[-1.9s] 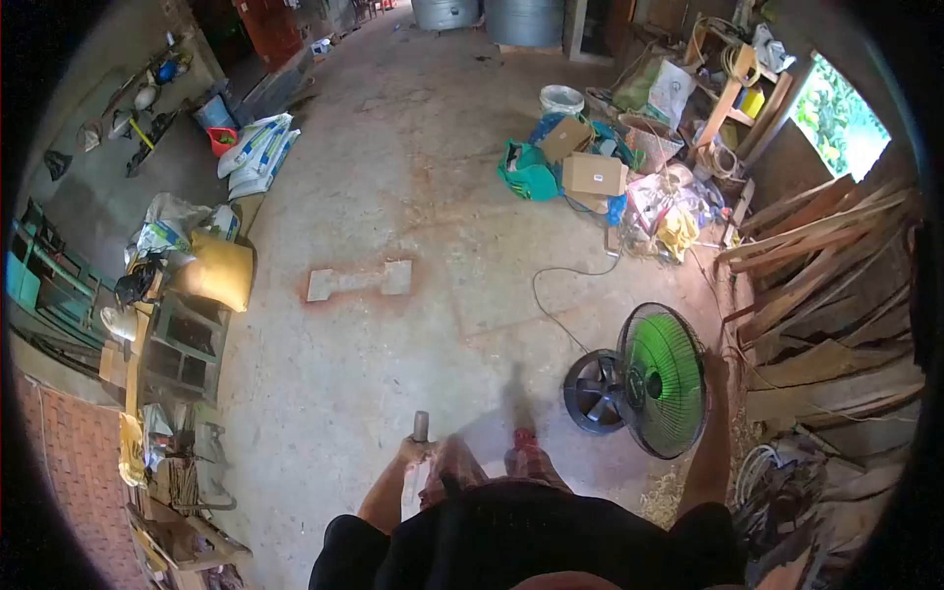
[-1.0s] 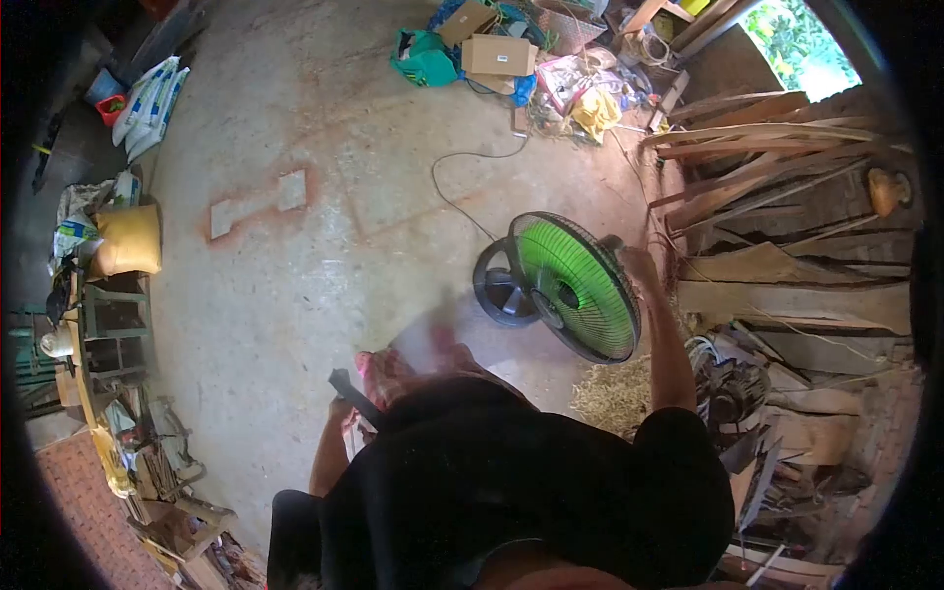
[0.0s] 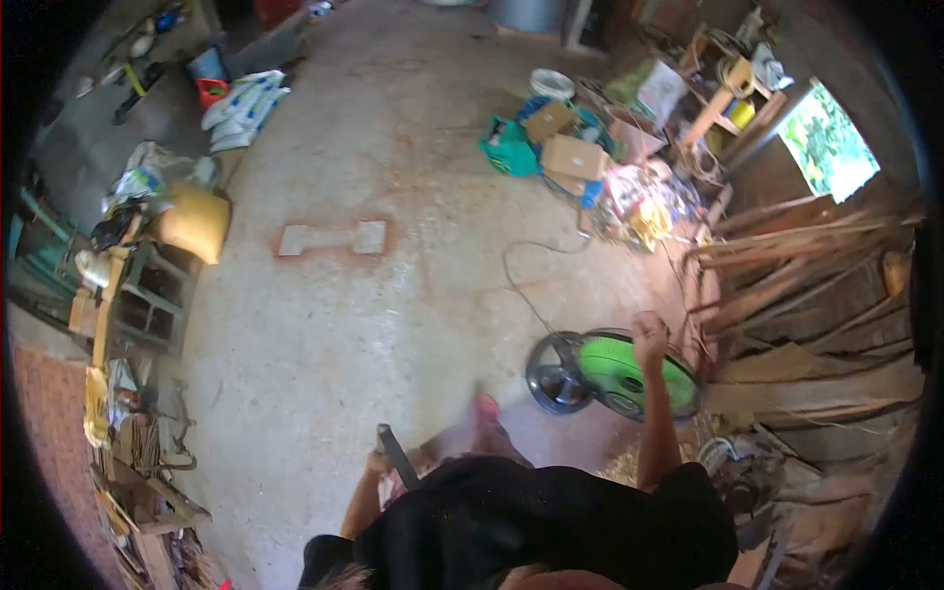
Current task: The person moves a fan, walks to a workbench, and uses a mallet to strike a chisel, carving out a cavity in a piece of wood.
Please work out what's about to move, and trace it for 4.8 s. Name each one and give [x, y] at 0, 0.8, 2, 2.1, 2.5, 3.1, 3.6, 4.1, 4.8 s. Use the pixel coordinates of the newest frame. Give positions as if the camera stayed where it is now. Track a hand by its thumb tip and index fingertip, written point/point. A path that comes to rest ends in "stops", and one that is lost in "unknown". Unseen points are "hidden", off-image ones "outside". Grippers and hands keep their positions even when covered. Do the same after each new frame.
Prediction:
wooden-handled chisel: [382, 447] hidden outside outside outside outside hidden hidden hidden
left hand: [401, 457]/[394, 457] [261, 536]/[262, 541] outside outside outside outside unknown

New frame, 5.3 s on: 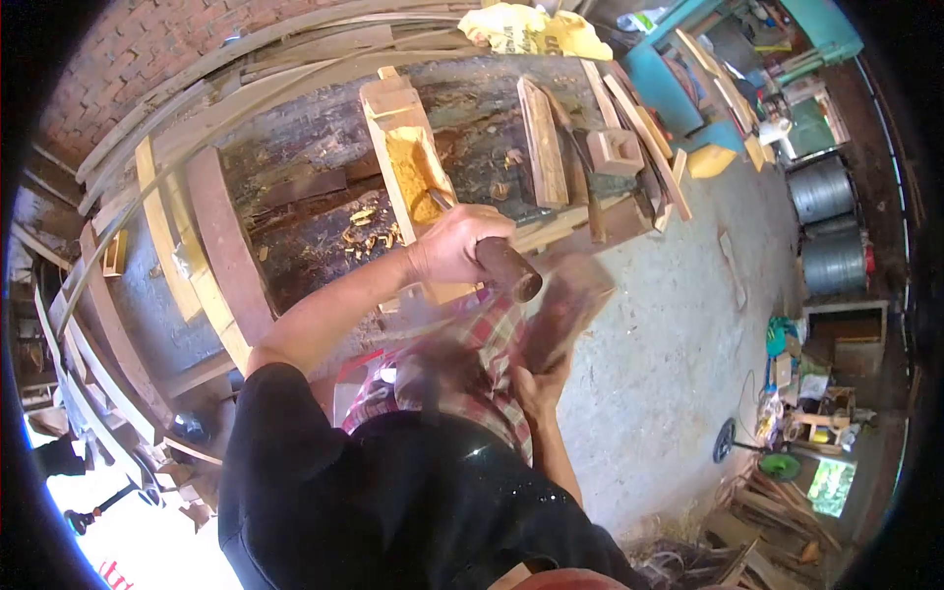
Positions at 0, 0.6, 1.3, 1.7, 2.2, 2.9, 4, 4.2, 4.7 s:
wooden-handled chisel: [488, 249] [484, 257] [496, 263] [500, 235] [480, 234] [494, 229] [496, 221] [495, 247] [524, 251]
dark wooden club mallet: [558, 324] [540, 345] [616, 395] [611, 346] [545, 324] [608, 397] [566, 318] [579, 354] [629, 386]
left hand: [498, 274]/[500, 249] [493, 284]/[505, 265] [496, 285]/[514, 268] [516, 250]/[521, 232] [491, 256]/[495, 235] [501, 249]/[506, 228] [508, 245]/[508, 221] [506, 271]/[509, 245] [539, 275]/[541, 253]
right hand: [521, 355]/[549, 334] [514, 364]/[531, 350] [546, 383]/[568, 363] [562, 363]/[596, 348] [519, 363]/[532, 348] [543, 359]/[543, 352] [522, 351]/[554, 328] [525, 357]/[537, 341] [574, 390]/[589, 353]

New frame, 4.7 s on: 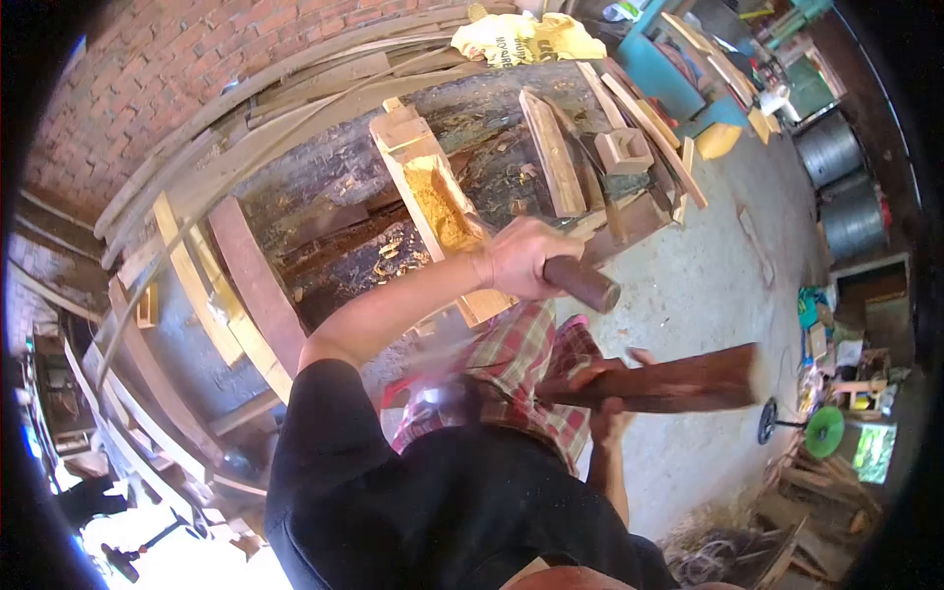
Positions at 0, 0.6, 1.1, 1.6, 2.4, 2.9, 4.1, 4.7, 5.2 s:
wooden-handled chisel: [549, 267] [522, 298] [522, 286] [512, 292] [485, 242] [658, 325] [710, 366] [678, 372] [500, 271]
dark wooden club mallet: [661, 383] [591, 360] [631, 377] [581, 386] [613, 352] [655, 354] [723, 375] [704, 373] [675, 344]
wood block with carved cavity: [438, 206] [438, 206] [438, 206] [438, 206] [438, 211] [417, 206] stops
left hand: [565, 288]/[565, 267] [525, 324]/[540, 302] [525, 313]/[543, 293] [525, 316]/[532, 290] [530, 264]/[519, 253] [650, 334]/[671, 329] [719, 384]/[711, 367] [697, 385]/[689, 365] [528, 272]/[494, 264]
right hand: [609, 393]/[621, 356] [568, 397]/[590, 385] [584, 404]/[619, 386] [568, 408]/[586, 386] [590, 398]/[613, 380] [644, 387]/[644, 378] [727, 405]/[721, 391] [709, 405]/[707, 395] [682, 375]/[684, 365]

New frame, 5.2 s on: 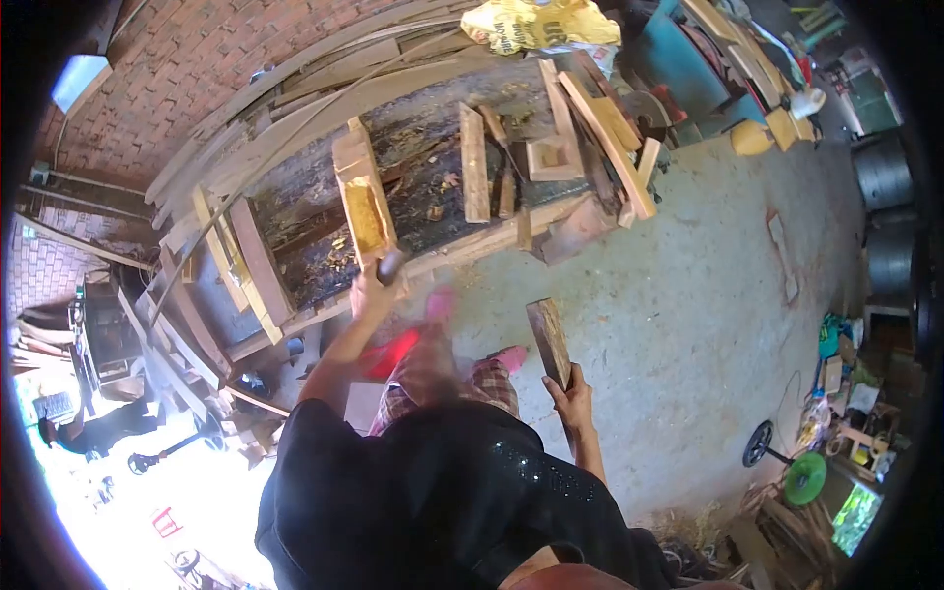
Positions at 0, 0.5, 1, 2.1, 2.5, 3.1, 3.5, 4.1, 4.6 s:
wooden-handled chisel: [385, 271] [352, 219] [364, 214] [351, 235] [414, 235] [430, 272] [460, 275] [514, 316] [523, 348]
dark wooden club mallet: [552, 351] [480, 297] [450, 290] [432, 269] [426, 201] [451, 220] [470, 238] [529, 280] [538, 316]
left hand: [404, 274]/[384, 265] [363, 225]/[345, 209] [370, 225]/[355, 209] [360, 238]/[349, 230] [434, 246]/[432, 209] [364, 262]/[337, 227] [345, 311]/[340, 271] [421, 205]/[417, 170] [461, 258]/[469, 227]
right hand: [546, 380]/[562, 372] [477, 331]/[498, 324] [449, 324]/[470, 314] [421, 292]/[436, 282] [414, 229]/[420, 212] [437, 245]/[450, 230] [459, 261]/[473, 242] [514, 298]/[531, 289] [523, 330]/[543, 321]

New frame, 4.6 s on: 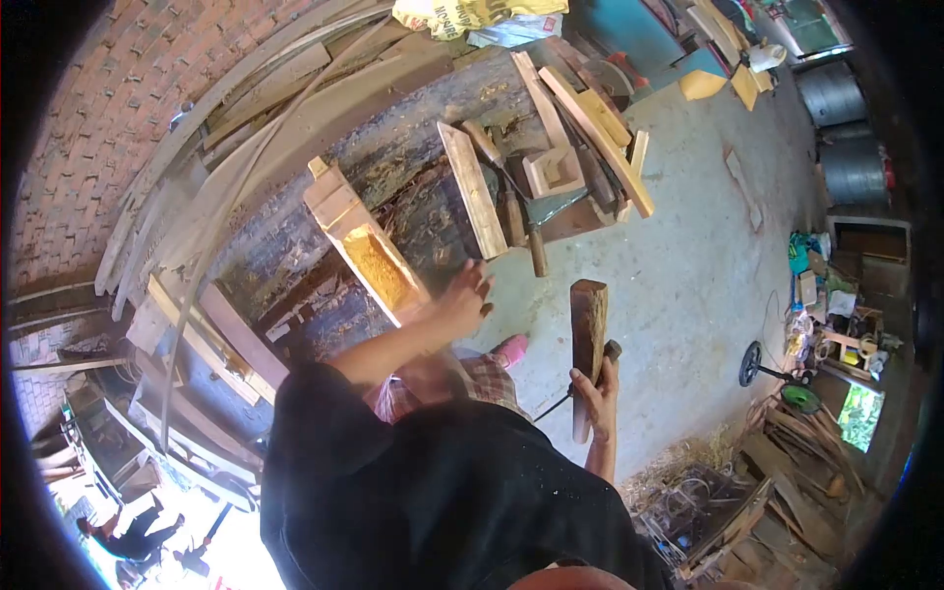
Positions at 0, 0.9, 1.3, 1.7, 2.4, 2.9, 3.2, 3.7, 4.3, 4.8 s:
wooden-handled chisel: [578, 386] [570, 384] [553, 331] [504, 366] [279, 218] [300, 216] [306, 216] [314, 211] stops
dark wooden club mallet: [586, 354] [576, 350] [573, 338] [582, 359] [453, 317] [383, 295] [267, 207] [246, 149] [258, 183] [281, 169]
left hand: [483, 299]/[483, 265] [531, 339]/[541, 322] [563, 353]/[567, 327] [523, 371]/[510, 359] [316, 212]/[309, 216] [327, 229]/[321, 224] [334, 236]/[329, 225] [342, 226]/[334, 212] [339, 211]/[331, 199] [329, 202]/[326, 197]
right hand: [576, 371]/[589, 356] [562, 375]/[577, 357] [557, 380]/[576, 336] [566, 385]/[574, 365] [442, 343]/[459, 330] [376, 324]/[399, 300] [252, 267]/[290, 221] [273, 197]/[298, 152] [287, 194]/[306, 148] [306, 194]/[331, 149]

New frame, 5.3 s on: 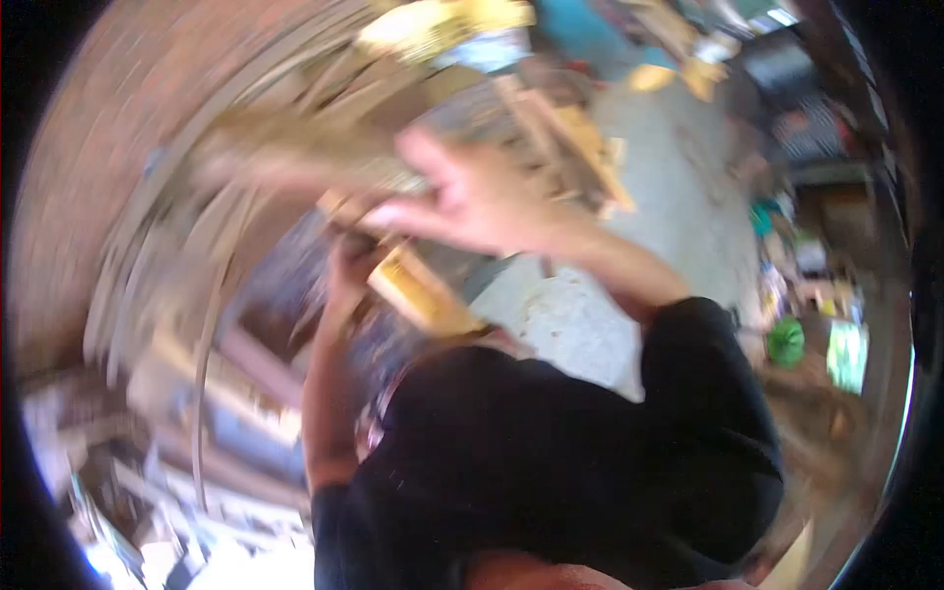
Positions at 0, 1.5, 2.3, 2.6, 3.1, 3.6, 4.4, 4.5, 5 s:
wooden-handled chisel: hidden [346, 241] [332, 261] [345, 258] [344, 252] [344, 257] [331, 249] [333, 257] [349, 253]
dark wooden club mallet: [317, 162] [292, 184] [365, 192] [288, 188] [280, 208] [295, 183] [345, 201] [356, 200] [307, 189]
left hand: [386, 243]/[382, 230] [383, 246]/[370, 232] [359, 254]/[348, 254] [374, 256]/[358, 249] [363, 243]/[348, 236] [372, 255]/[352, 246] [350, 241]/[338, 237] [354, 249]/[341, 245] [378, 248]/[358, 243]
right hand: [386, 223]/[410, 172] [371, 238]/[380, 165] [401, 228]/[415, 195] [361, 244]/[375, 181] [348, 249]/[354, 195] [358, 230]/[362, 171] [384, 226]/[382, 179] [398, 229]/[395, 185] [381, 240]/[388, 182]

